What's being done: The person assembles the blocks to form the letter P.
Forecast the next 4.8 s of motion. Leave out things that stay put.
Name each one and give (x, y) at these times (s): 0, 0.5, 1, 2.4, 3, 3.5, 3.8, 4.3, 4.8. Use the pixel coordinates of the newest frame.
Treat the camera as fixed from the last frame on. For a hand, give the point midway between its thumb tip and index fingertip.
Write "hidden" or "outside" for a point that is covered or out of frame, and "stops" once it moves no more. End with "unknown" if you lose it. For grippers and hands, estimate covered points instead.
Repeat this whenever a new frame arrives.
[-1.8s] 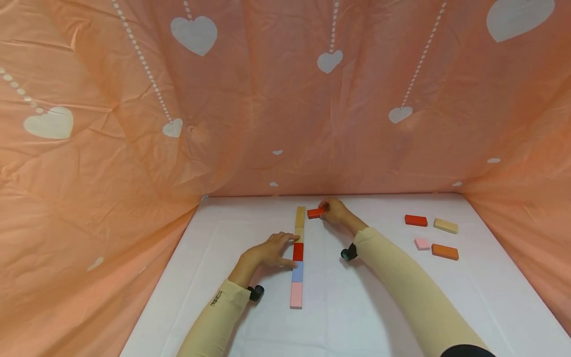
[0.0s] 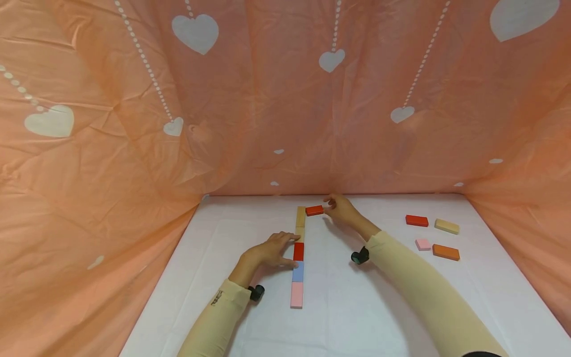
blue rectangular block: hidden (389, 261) (389, 261) (390, 260) (383, 257) (369, 245) (361, 238) (348, 227) (341, 216)
right hand: (319, 207) (339, 216) (360, 234) (385, 265) (378, 261) (365, 249) (356, 242) (344, 229) (337, 219)

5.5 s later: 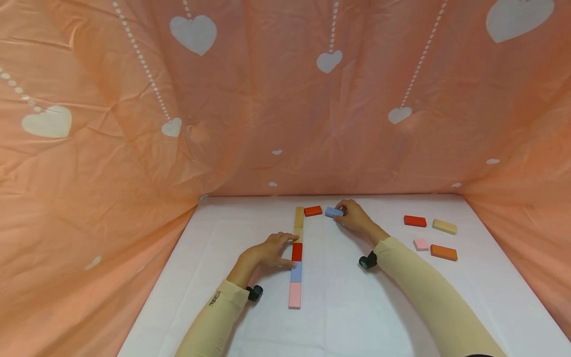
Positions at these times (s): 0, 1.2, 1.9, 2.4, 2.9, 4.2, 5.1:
right hand: (330, 214) (327, 213) (329, 211) (342, 209) (364, 214) (417, 224) (410, 224)

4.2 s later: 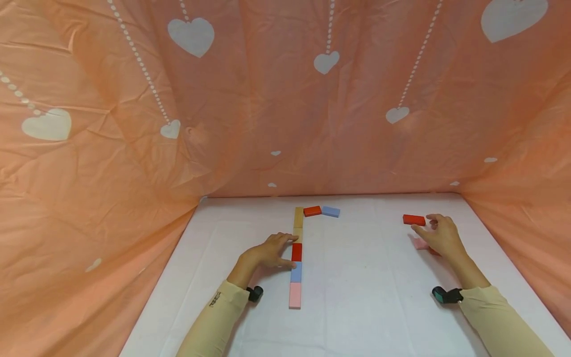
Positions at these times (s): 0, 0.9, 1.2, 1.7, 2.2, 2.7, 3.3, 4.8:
red rectangular block: (414, 220) (409, 219) (406, 217) (400, 217) (389, 216) (371, 219) (354, 221) (344, 223)
right hand: (416, 224) (409, 223) (404, 221) (398, 219) (385, 218) (367, 219) (350, 222) (339, 224)

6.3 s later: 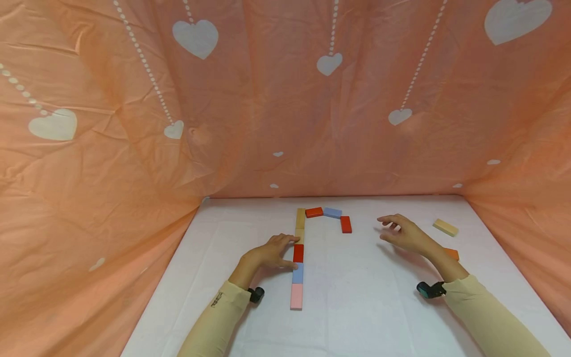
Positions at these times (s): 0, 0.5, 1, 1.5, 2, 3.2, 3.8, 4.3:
small pink square block: (424, 244) (424, 244) (424, 244) (423, 245) (399, 240) (340, 239) (320, 239) (311, 240)
right hand: (375, 229) (398, 240) (414, 248) (414, 248) (392, 244) (335, 243) (314, 243) (306, 244)

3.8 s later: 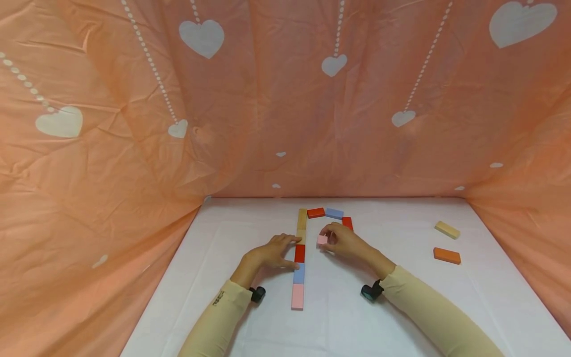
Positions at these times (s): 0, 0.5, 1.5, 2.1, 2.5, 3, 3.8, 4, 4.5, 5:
small pink square block: (322, 240) (313, 241) stops
right hand: (316, 243) (307, 244) (305, 244) (305, 244) (315, 243) (347, 241) (399, 242) (411, 244) (432, 250) (436, 256)

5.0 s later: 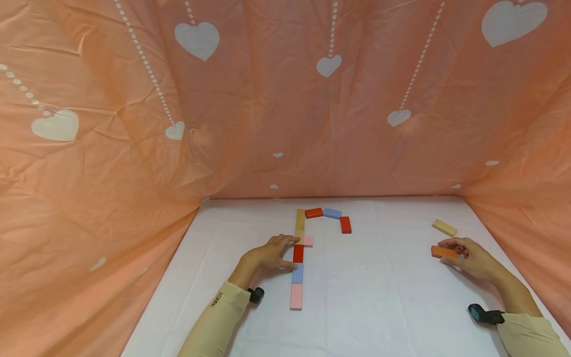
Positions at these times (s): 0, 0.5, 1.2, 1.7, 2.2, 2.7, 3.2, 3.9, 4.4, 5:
orange rectangular block: (444, 253) (443, 253) (410, 246) (384, 243) (360, 242) (341, 241) (327, 241) (322, 242) stops
right hand: (434, 254) (433, 254) (402, 248) (377, 246) (353, 244) (333, 244) (320, 243) (314, 245) (315, 244) (320, 240)

